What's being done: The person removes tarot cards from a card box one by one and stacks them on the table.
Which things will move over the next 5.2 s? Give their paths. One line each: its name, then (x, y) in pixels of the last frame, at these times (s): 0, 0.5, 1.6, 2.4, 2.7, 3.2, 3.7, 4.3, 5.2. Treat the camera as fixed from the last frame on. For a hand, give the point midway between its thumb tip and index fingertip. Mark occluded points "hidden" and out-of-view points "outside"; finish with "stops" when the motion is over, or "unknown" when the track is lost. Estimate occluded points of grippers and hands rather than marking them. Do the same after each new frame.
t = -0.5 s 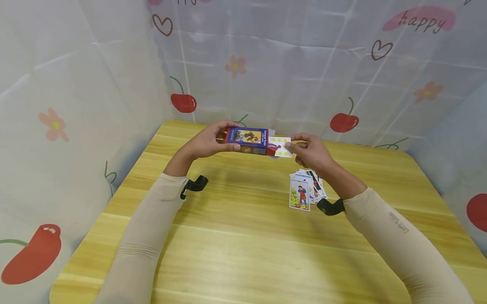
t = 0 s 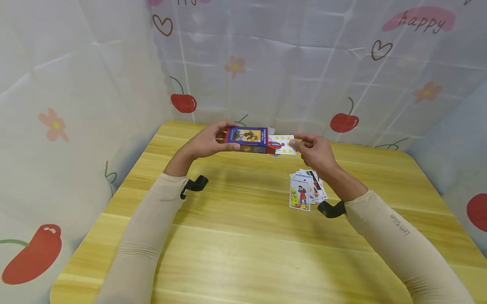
tarot card with red figure and yellow coins: (281, 144) (293, 146) (304, 186) (303, 191) stops
right hand: (294, 138) (308, 134) (299, 170) (299, 171) (296, 146) (272, 146) (270, 147) (285, 145) (292, 137)

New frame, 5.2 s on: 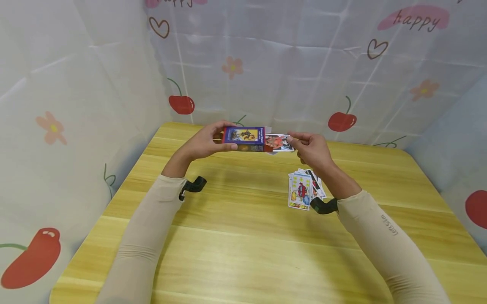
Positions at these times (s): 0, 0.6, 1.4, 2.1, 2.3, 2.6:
tarot card with red-robed figure on gray: (279, 143) (282, 144) (304, 167) (302, 187) (302, 189) (300, 192)
right hand: (290, 136) (296, 136) (303, 149) (296, 172) stops

